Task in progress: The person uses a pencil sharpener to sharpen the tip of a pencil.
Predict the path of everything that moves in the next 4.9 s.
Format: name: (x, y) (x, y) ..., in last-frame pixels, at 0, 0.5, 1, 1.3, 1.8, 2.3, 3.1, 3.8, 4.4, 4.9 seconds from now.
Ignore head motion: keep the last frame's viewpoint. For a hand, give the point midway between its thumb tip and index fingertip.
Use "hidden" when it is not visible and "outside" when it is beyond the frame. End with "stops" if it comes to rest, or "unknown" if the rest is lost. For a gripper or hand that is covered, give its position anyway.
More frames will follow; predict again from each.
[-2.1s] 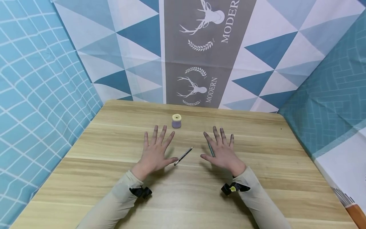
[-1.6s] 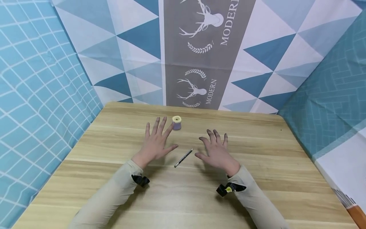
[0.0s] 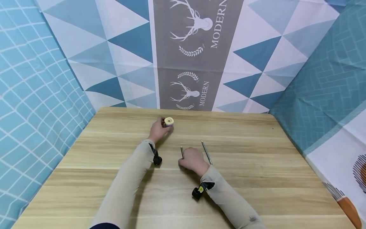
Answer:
purple and yellow pencil sharpener: (169, 124) (166, 125) (163, 122) (167, 122) (172, 131) (179, 136) (176, 139) stops
black striped pencil: (183, 156) (185, 153) (192, 137) (196, 133) (198, 132) (197, 135) (192, 142) (192, 144) (191, 140) (191, 139)
left hand: (165, 124) (163, 124) (161, 121) (165, 122) (172, 132) (180, 135) (178, 138) stops
right hand: (181, 164) (182, 159) (190, 142) (195, 136) (198, 133) (194, 137) (185, 144) (184, 144) (186, 141) (183, 142)

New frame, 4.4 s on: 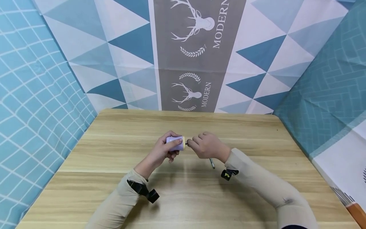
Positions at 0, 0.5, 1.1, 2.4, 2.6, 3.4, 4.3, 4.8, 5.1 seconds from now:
right hand: (188, 144) (185, 145) (181, 143) (186, 147) (188, 149) (185, 149) (181, 146) stops

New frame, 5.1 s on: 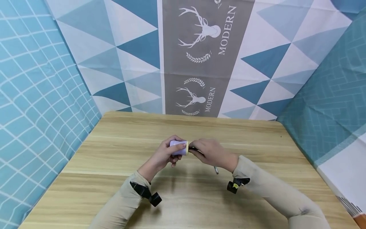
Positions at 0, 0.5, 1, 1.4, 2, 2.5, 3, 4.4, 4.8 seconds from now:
purple and yellow pencil sharpener: (179, 148) (180, 148) (182, 151) (186, 154) (184, 149) (181, 149) (177, 145) (179, 148) (180, 150)
black striped pencil: (196, 150) (196, 150) (198, 150) (203, 156) (199, 151) (197, 151) (193, 145) (194, 149) (196, 150)
left hand: (182, 145) (183, 146) (184, 148) (189, 152) (186, 147) (183, 146) (178, 142) (181, 146) (182, 148)
right hand: (186, 150) (192, 152) (191, 153) (195, 157) (195, 153) (193, 154) (188, 146) (188, 152) (189, 153)

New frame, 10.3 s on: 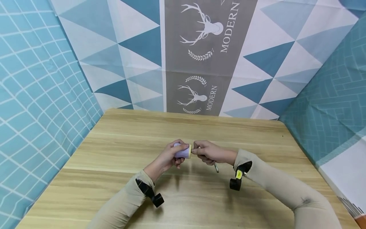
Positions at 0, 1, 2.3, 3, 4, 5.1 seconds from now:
purple and yellow pencil sharpener: (182, 150) (181, 148) (178, 144) (180, 146) (179, 145) (183, 148)

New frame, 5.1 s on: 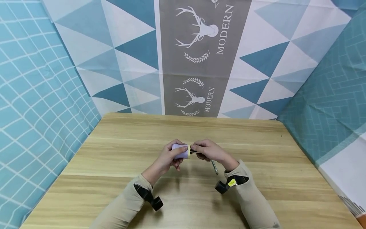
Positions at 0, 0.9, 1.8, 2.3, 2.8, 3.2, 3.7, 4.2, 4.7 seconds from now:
right hand: (190, 151) (193, 153) (196, 154) (199, 150) (197, 149) (197, 148) (192, 149) (189, 152) (192, 157)

